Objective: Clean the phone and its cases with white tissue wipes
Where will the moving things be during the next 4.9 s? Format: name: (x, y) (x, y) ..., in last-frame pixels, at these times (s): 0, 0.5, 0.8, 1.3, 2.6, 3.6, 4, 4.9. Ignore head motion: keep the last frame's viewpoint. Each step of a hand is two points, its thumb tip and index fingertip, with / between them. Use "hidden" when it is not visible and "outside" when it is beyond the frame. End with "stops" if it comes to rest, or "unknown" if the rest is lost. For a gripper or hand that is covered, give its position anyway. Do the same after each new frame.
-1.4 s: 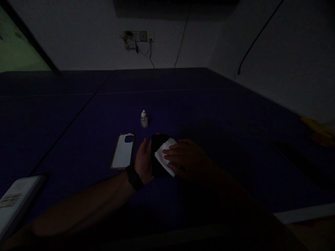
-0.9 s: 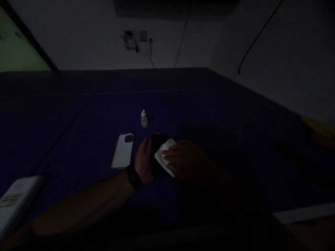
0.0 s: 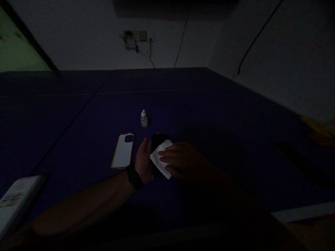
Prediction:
white tissue wipe: (163, 158) (163, 158) (162, 158) (162, 156) (160, 156) (155, 168) (160, 167) (163, 158)
right hand: (166, 168)/(159, 161) (166, 168)/(159, 162) (166, 167)/(158, 162) (165, 167)/(157, 159) (161, 169)/(153, 159) (159, 188)/(151, 173) (160, 183)/(154, 176) (167, 171)/(159, 163)

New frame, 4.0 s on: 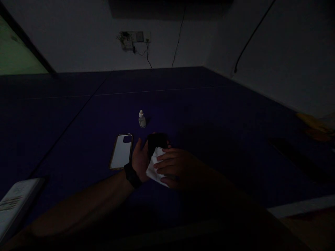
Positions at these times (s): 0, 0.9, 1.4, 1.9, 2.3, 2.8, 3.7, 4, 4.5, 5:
white tissue wipe: (158, 166) (161, 157) (158, 164) (162, 165) (171, 143) (177, 139) (160, 151) (157, 151) stops
left hand: (142, 138)/(158, 135) (143, 138)/(157, 134) (142, 138)/(157, 135) (143, 137)/(159, 133) (148, 137)/(159, 132) (149, 137)/(161, 139) (148, 136)/(155, 142) stops
right hand: (158, 182)/(153, 176) (165, 170)/(157, 162) (164, 184)/(156, 172) (166, 180)/(160, 176) (174, 145)/(171, 145) (182, 141)/(178, 142) (170, 159)/(161, 156) (167, 160)/(159, 157) (170, 159)/(160, 154) (171, 160)/(159, 156)

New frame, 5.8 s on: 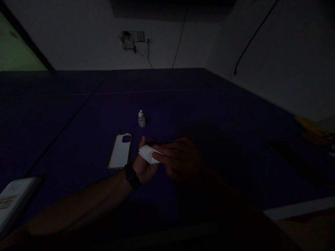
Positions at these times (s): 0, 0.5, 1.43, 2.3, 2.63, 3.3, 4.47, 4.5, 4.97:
right hand: (167, 161)/(156, 157) (167, 164)/(155, 159) (163, 163)/(152, 158) (160, 165)/(146, 160) (167, 167)/(156, 158) (165, 163)/(155, 159) (162, 161)/(152, 157) stops

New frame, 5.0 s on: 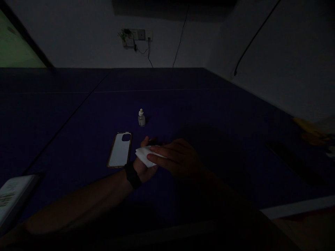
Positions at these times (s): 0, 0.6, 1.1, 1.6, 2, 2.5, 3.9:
white tissue wipe: (147, 155) (149, 155) (150, 156) (150, 155) (169, 152) (157, 153) (165, 153)
right hand: (161, 160)/(150, 157) (161, 159)/(152, 157) (162, 160)/(153, 158) (162, 158)/(152, 156) (180, 156)/(168, 151) (170, 159)/(159, 154) (175, 159)/(164, 154)

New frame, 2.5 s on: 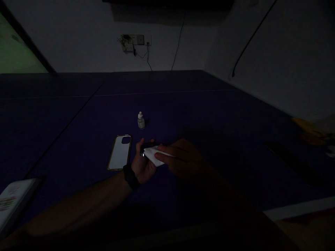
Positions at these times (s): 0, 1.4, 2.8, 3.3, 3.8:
white tissue wipe: (155, 155) (164, 155) (146, 153) (148, 153) (152, 151)
right hand: (168, 161)/(158, 156) (173, 161)/(163, 156) (157, 165)/(145, 162) (162, 162)/(149, 158) (163, 159)/(151, 154)

